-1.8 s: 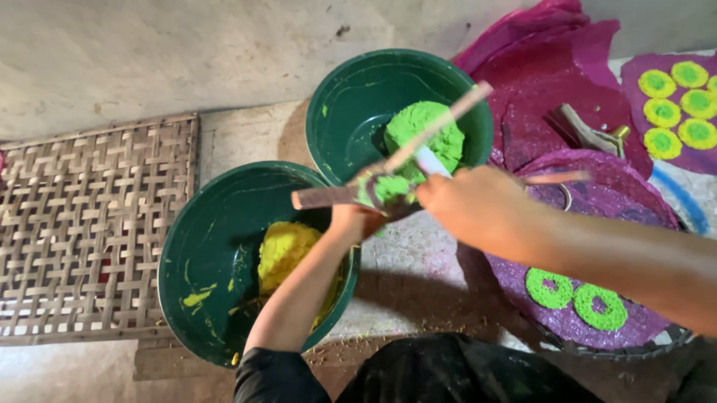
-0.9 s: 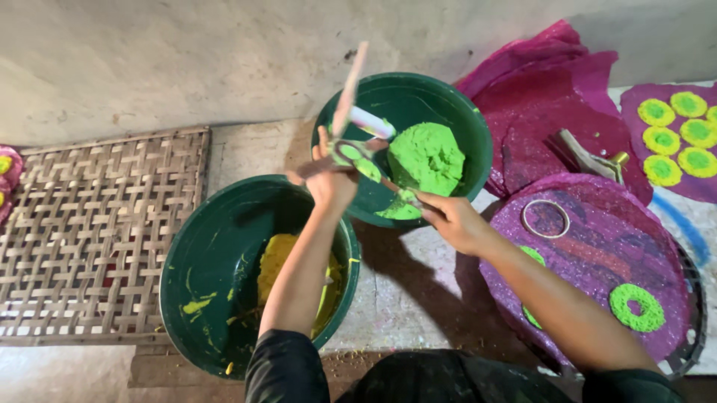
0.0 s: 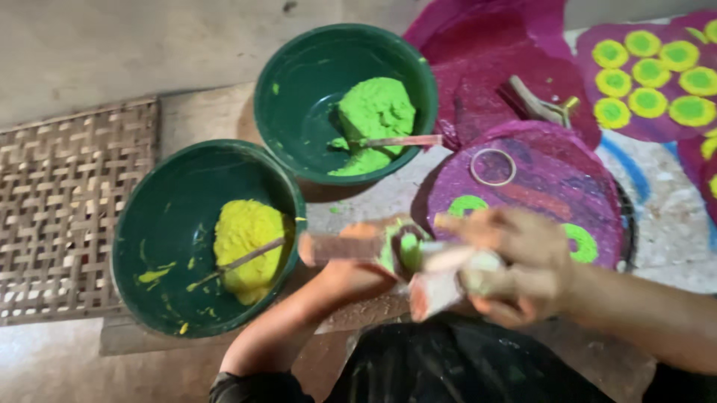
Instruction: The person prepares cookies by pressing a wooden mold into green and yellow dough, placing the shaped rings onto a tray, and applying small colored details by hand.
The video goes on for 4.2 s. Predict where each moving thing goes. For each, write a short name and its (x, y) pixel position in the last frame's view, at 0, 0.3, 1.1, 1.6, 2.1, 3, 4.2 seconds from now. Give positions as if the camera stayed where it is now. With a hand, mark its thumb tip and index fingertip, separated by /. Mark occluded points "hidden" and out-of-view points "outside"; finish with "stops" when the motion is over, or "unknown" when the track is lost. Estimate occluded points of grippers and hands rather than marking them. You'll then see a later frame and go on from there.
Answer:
wooden dough press with brass barrel: (409, 255) (479, 276) (647, 230) (606, 210) (587, 215) (522, 204) (485, 203)
thin ring mold: (493, 167) (493, 167) (493, 167) (477, 205) (482, 219) (478, 224) (478, 224)
round purple mesh tray: (527, 201) (527, 201) (512, 212) (518, 200) stops
left hand: (421, 262)/(415, 243) (496, 310)/(497, 281) (454, 185)/(448, 171) (475, 245)/(457, 207) (486, 257)/(485, 232) (427, 169)/(437, 156) (406, 160)/(416, 161)
right hand: (474, 272)/(481, 261) (513, 292)/(517, 268) (665, 316)/(615, 241) (622, 291)/(578, 228) (603, 283)/(565, 237) (571, 219)/(568, 240) (517, 219)/(525, 245)

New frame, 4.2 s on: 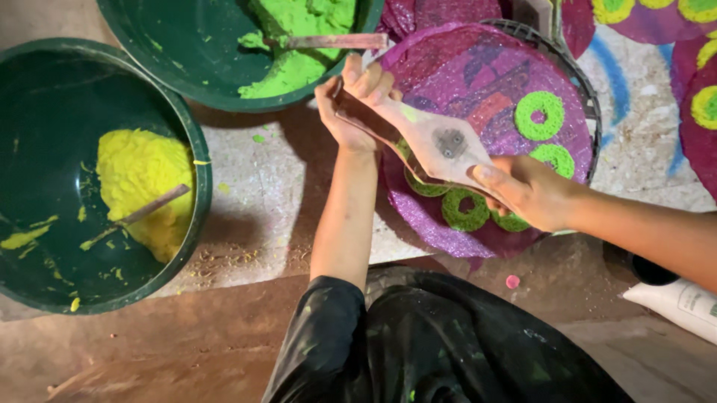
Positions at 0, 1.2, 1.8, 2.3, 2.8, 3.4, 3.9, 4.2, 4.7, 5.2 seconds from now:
wooden dough press with brass barrel: (439, 148) (677, 202) (554, 176) (516, 141) (514, 122) (607, 130) (654, 186) (542, 189) (458, 367) (183, 244)
thin ring mold: (427, 177) (489, 152) (501, 161) (501, 161) (501, 161) (501, 161) (470, 119) (449, 115) stops
left hand: (333, 82)/(348, 85) (473, 187)/(493, 112) (459, 57)/(533, 63) (409, 54)/(435, 70) (421, 26)/(436, 52) (500, 109)/(497, 89) (469, 150)/(451, 72) (498, 214)/(521, 139) (435, 338)/(439, 312) (234, 264)/(236, 240)
right hand: (476, 170)/(482, 198) outside/(630, 212) (590, 199)/(550, 229) (550, 162)/(546, 204) (539, 146)/(536, 171) (661, 172)/(625, 206) (687, 252)/(603, 226) (548, 262)/(539, 228) outside/(531, 348) (447, 322)/(452, 273)

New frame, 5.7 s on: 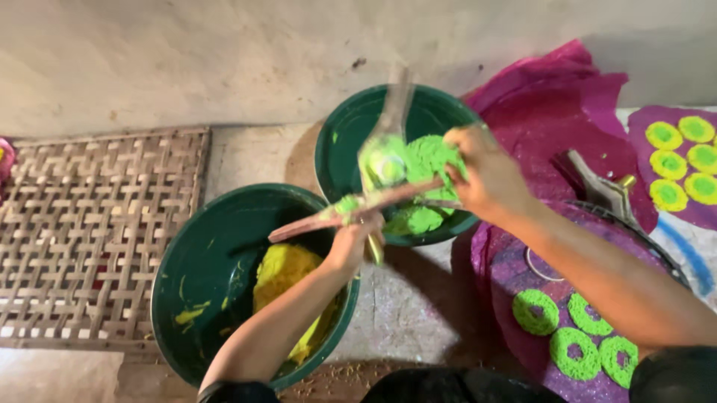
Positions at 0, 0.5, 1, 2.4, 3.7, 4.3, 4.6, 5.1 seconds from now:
wooden dough press with brass barrel: (375, 193) (362, 182) (364, 182) (388, 201) (339, 181) (374, 170) (338, 150) (467, 232)
wooden spatula with green dough: (435, 203) (436, 198) (436, 219) (503, 189) (427, 181) (429, 197) (409, 215) (469, 197)
left hand: (376, 221)/(381, 221) (380, 180)/(366, 159) (384, 181)/(368, 160) (395, 214)/(393, 186) (364, 184)/(352, 160) (390, 179)/(350, 132) (348, 167)/(320, 141) (447, 277)/(462, 263)
right hand: (447, 170)/(448, 143) (462, 202)/(454, 200) (453, 227)/(436, 223) (434, 216)/(422, 204) (478, 208)/(465, 193) (443, 219)/(433, 195) (431, 235)/(419, 212) (463, 189)/(454, 158)

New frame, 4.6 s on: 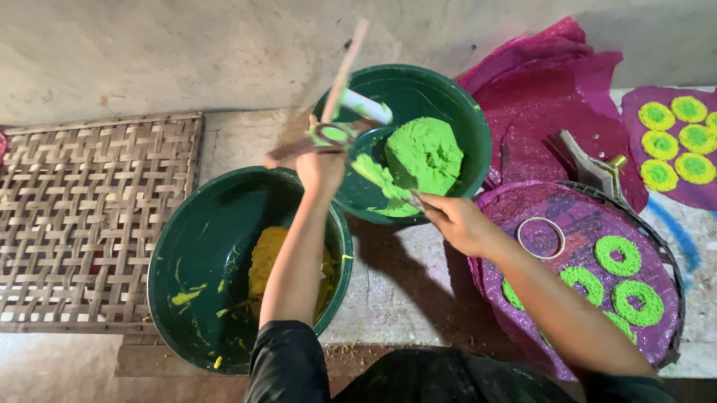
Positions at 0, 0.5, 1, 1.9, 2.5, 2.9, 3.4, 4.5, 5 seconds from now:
wooden dough press with brass barrel: (330, 132) (460, 206) (501, 334) (678, 310) (675, 306) (667, 301) (633, 306) (546, 271) (553, 261)
wooden spatula with green dough: (403, 195) (476, 180) stops
thin ring mold: (541, 237) (541, 237) (541, 237) (541, 237) (541, 237) (541, 237) (536, 279) hidden (526, 285)
round purple mesh tray: (577, 274) (577, 274) (577, 274) (545, 262) (559, 270) (576, 268) stops
left hand: (341, 149)/(312, 123) (442, 252)/(457, 239) (505, 363)/(510, 339) (482, 239)/(456, 219) (491, 303)/(475, 278) (500, 297)/(507, 262) (515, 305)/(522, 281) (456, 219)/(466, 218) (466, 205)/(484, 206)
right hand: (425, 213)/(413, 191) (456, 162)/(447, 133) (541, 371)/(538, 352) (703, 392)/(646, 327) (690, 379)/(640, 318) (683, 376)/(641, 315) (651, 377)/(618, 344) (581, 287)/(604, 335) (587, 280)/(595, 305)

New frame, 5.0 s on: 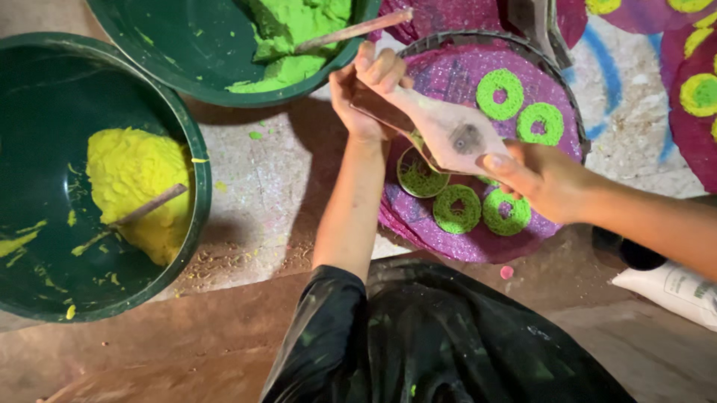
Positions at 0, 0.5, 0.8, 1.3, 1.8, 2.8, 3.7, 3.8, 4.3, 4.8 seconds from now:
wooden dough press with brass barrel: (450, 139) (468, 153) (568, 141) (635, 163) (585, 157) (477, 94) (565, 81) (588, 94) (625, 145) (620, 157)
thin ring mold: (423, 172) (423, 172) (424, 165) (443, 129) (455, 122) (443, 122) (443, 122) (451, 120) (481, 115) (465, 135)
round purple mesh tray: (476, 151) (476, 151) (476, 151) (476, 151) (476, 151) (476, 151) (476, 151) (476, 151) (476, 151) (448, 149)
left hand: (335, 73)/(361, 71) (371, 89)/(396, 79) (424, 197)/(407, 122) (432, 164)/(430, 93) (472, 123)/(452, 49) (361, 18)/(388, 38) (458, 82)/(456, 55) (452, 137)/(443, 75) (447, 149)/(437, 78) (367, 70)/(363, 57)
right hand: (487, 157)/(497, 180) (516, 168)/(539, 203) (645, 178)/(556, 196) (709, 220)/(598, 173) (645, 200)/(559, 172) (506, 106)/(509, 127) (606, 115)/(576, 155) (634, 134)/(574, 156) (655, 197)/(589, 166) (647, 207)/(579, 180)

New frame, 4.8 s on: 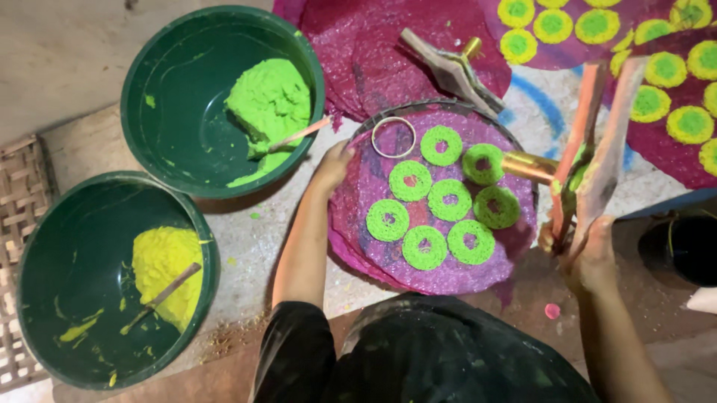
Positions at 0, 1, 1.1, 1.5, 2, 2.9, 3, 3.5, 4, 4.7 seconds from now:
wooden dough press with brass barrel: (583, 177) (525, 168) (539, 171) (592, 188) (599, 187) (440, 187) (429, 177) (398, 164) (395, 150) (458, 116)
thin ring mold: (393, 138) (393, 138) (393, 138) (393, 138) (393, 138) (393, 138) (393, 138) (393, 138) (393, 138) (414, 175)
round purple mesh tray: (431, 198) (451, 197) (452, 199) (469, 178) (469, 184) (464, 180) stops
left hand: (354, 147)/(352, 138) (384, 240)/(390, 229) (394, 250)/(406, 244) (411, 237)/(422, 227) (393, 224)/(351, 183) (351, 144)/(377, 118) (334, 126)/(356, 124) (316, 139)/(328, 150) (315, 120)/(326, 134) (401, 169)/(395, 156)
right hand: (619, 219)/(557, 205) (564, 213)/(514, 211) (575, 222)/(524, 207) (623, 241)/(580, 199) (631, 239)/(573, 210) (488, 187)/(491, 227) (466, 175)/(479, 214) (423, 162)/(446, 182) (420, 151)/(437, 156) (498, 128)/(498, 154)

